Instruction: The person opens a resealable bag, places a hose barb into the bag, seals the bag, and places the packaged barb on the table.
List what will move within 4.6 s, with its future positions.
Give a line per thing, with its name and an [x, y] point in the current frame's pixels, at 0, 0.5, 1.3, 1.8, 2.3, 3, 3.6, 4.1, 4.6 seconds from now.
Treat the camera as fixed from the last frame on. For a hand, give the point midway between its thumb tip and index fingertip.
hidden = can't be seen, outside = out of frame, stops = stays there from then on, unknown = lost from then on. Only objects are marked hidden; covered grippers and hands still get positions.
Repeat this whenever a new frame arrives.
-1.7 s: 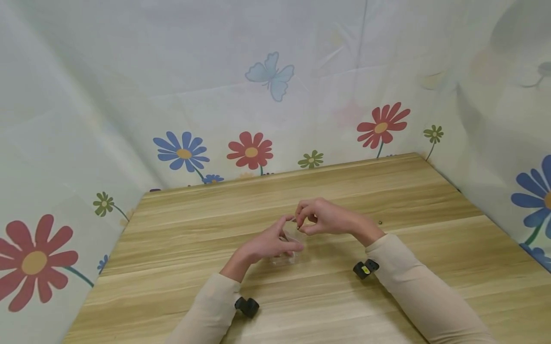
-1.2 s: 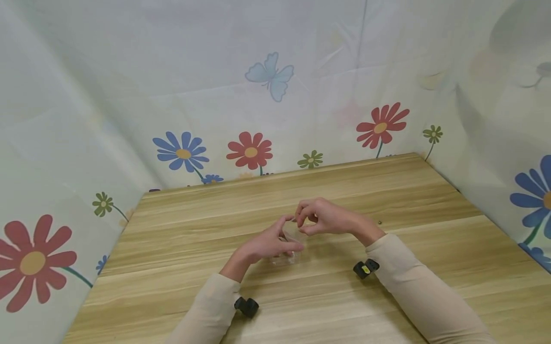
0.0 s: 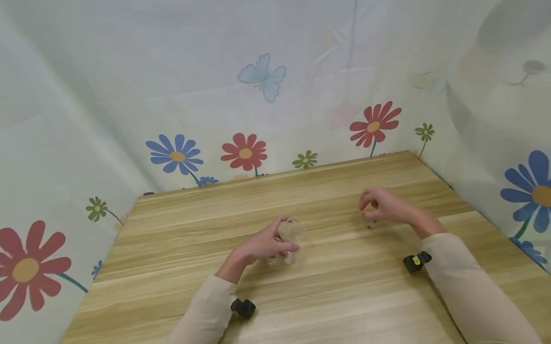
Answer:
small metal hose barb: hidden hidden [376, 222] [360, 213] [323, 217] [293, 231] [290, 233] hidden hidden
right hand: [354, 213] [363, 214] [368, 220] [353, 212] [317, 217] [290, 230] [287, 232] [304, 225] [336, 219]

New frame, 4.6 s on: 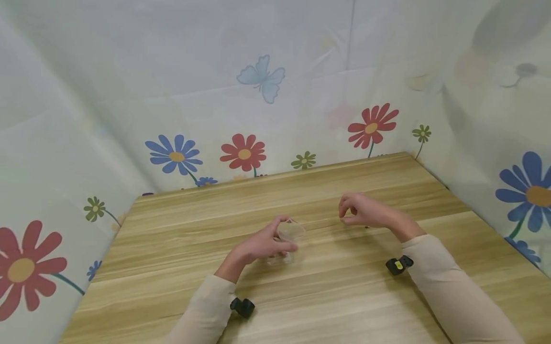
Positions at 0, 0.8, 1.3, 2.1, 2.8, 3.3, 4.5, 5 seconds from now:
small metal hose barb: [366, 226] [366, 226] [369, 226] [323, 220] [287, 231] [286, 234] hidden hidden
left hand: [289, 231] [289, 231] [289, 231] [288, 231] [288, 228] [288, 228] [287, 234] [279, 221]
right hand: [335, 219] [360, 224] [365, 224] [316, 219] [283, 231] [282, 232] [292, 239] [300, 226]

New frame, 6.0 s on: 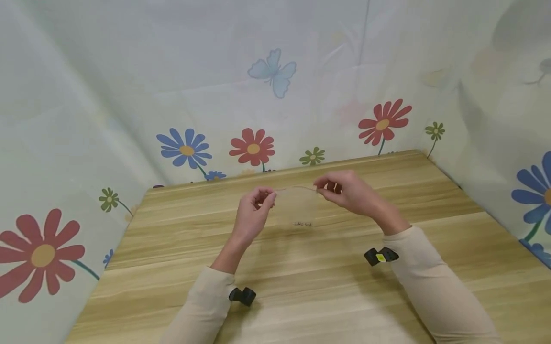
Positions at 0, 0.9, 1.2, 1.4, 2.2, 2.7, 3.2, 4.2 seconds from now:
clear resealable plastic bag: [295, 207] [299, 213] [301, 215] [300, 217] [300, 219] stops
left hand: [270, 193] [284, 201] [287, 201] [287, 201] [289, 202] [289, 203] [289, 205] [278, 205]
right hand: [310, 190] [304, 198] [296, 202] [294, 201] [293, 203] [291, 205] [296, 205] [308, 202]

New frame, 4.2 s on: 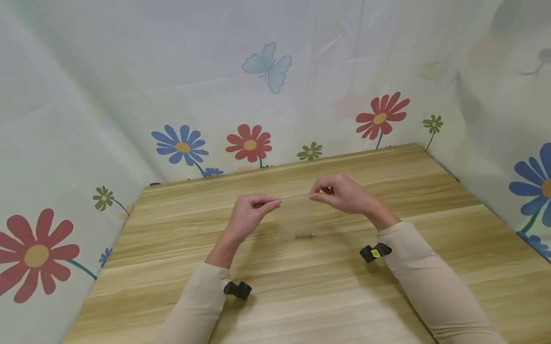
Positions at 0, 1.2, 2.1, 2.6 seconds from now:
clear resealable plastic bag: [297, 218] [296, 221] [290, 221] [292, 236]
left hand: [275, 201] [285, 204] [270, 207] [269, 214]
right hand: [305, 198] [291, 206] [301, 208] [299, 212]

